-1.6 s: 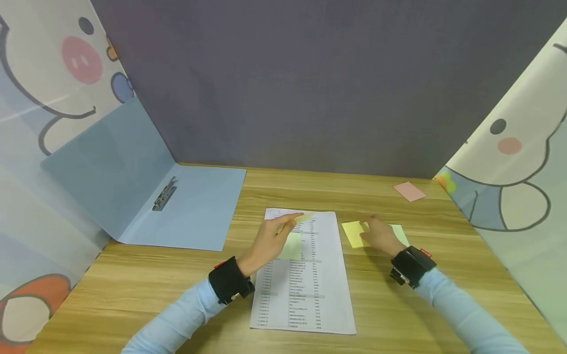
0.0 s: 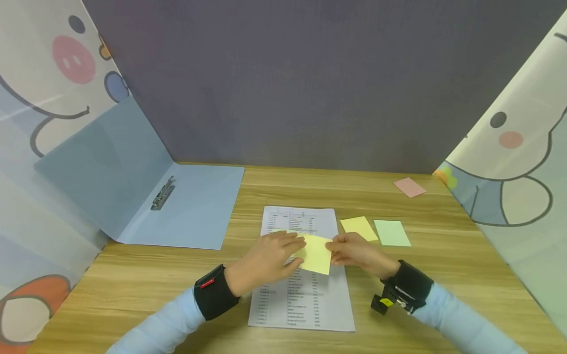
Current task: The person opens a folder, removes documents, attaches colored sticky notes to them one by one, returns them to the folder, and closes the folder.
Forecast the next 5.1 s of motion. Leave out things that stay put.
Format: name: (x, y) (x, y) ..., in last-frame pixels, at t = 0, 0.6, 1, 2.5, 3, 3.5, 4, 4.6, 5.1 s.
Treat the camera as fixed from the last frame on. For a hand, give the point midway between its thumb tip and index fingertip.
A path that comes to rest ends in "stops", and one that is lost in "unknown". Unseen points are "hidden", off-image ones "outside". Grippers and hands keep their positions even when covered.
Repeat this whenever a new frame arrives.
single yellow sticky note: (313, 253) (311, 274) stops
left hand: (305, 258) (286, 290) (290, 291) (297, 289) (303, 288) (293, 286) (293, 287) (294, 283) (296, 281)
right hand: (327, 254) (326, 272) (326, 275) (325, 275) (325, 275) (326, 276) (326, 265) (312, 270) (318, 272)

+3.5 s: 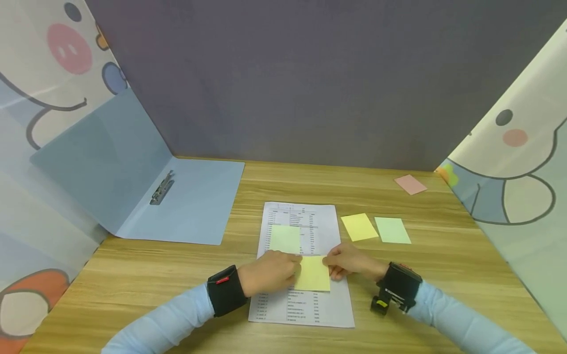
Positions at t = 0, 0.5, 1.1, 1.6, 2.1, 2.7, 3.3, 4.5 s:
left hand: (294, 282) (294, 283) (295, 279) (296, 277) (297, 276) (314, 275) (311, 275) (284, 282)
right hand: (327, 272) (327, 261) (312, 267) (319, 268) (331, 270) stops

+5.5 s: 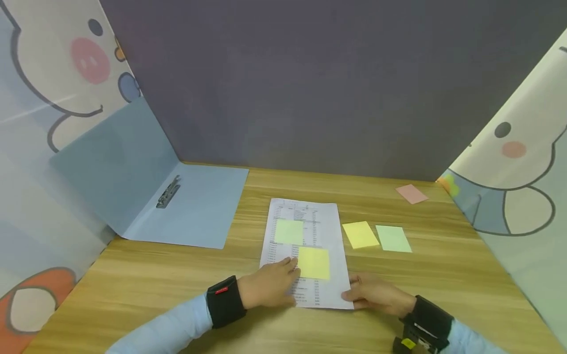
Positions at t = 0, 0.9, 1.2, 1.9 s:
left hand: (297, 295) (302, 297) (297, 277) unknown
right hand: (340, 298) (334, 288) (337, 288) unknown

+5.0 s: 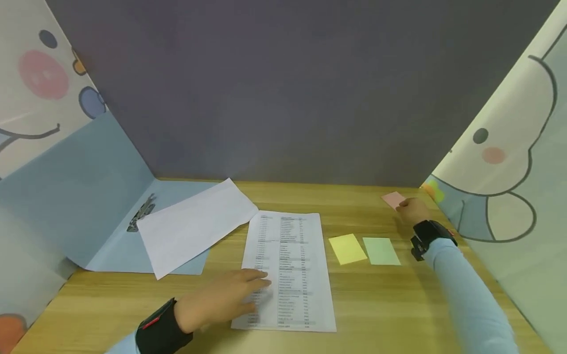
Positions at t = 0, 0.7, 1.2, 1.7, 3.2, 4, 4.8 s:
pink sticky note pad: (394, 200) (393, 198) (397, 200) (377, 200) (285, 292) (293, 272) (294, 277)
left hand: (260, 306) (261, 307) (260, 310) (266, 308) (281, 274) (291, 303) (289, 306)
right hand: (404, 212) (399, 211) (408, 202) (387, 198) (282, 268) (286, 256) (288, 254)

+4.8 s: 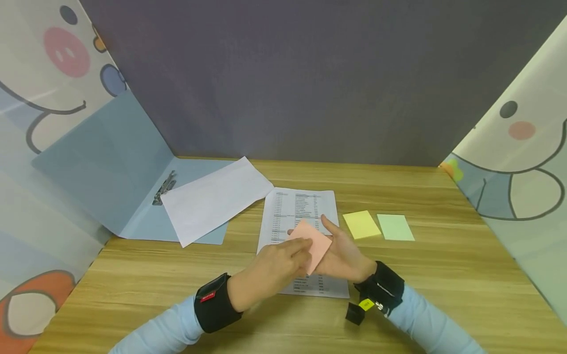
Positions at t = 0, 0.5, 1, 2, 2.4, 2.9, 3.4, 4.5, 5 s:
pink sticky note pad: (311, 246) (311, 248) (309, 244) (308, 241) (304, 245) (303, 247) (307, 254) (397, 230) (428, 222)
single pink sticky note: hidden hidden hidden hidden hidden (304, 233) (309, 234) (296, 245) (300, 244)
left hand: (307, 272) (308, 263) (304, 250) (298, 248) (300, 253) (296, 248) (295, 246) (286, 255) (289, 255)
right hand: (305, 225) (308, 223) (300, 244) (302, 232) stops

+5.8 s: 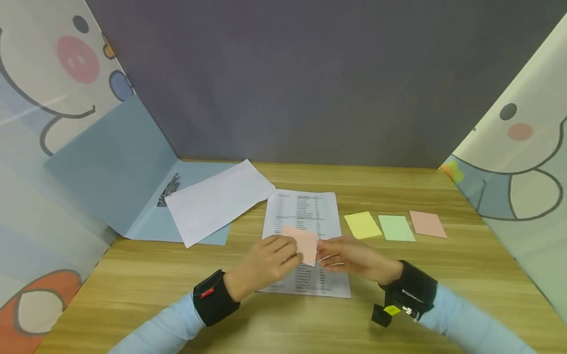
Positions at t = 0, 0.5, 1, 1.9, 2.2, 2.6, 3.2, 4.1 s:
single pink sticky note: (301, 245) (303, 240) (299, 231) stops
left hand: (298, 259) (296, 236) (285, 229) (282, 234) (282, 233) (289, 228) stops
right hand: (319, 252) (318, 243) (312, 233) stops

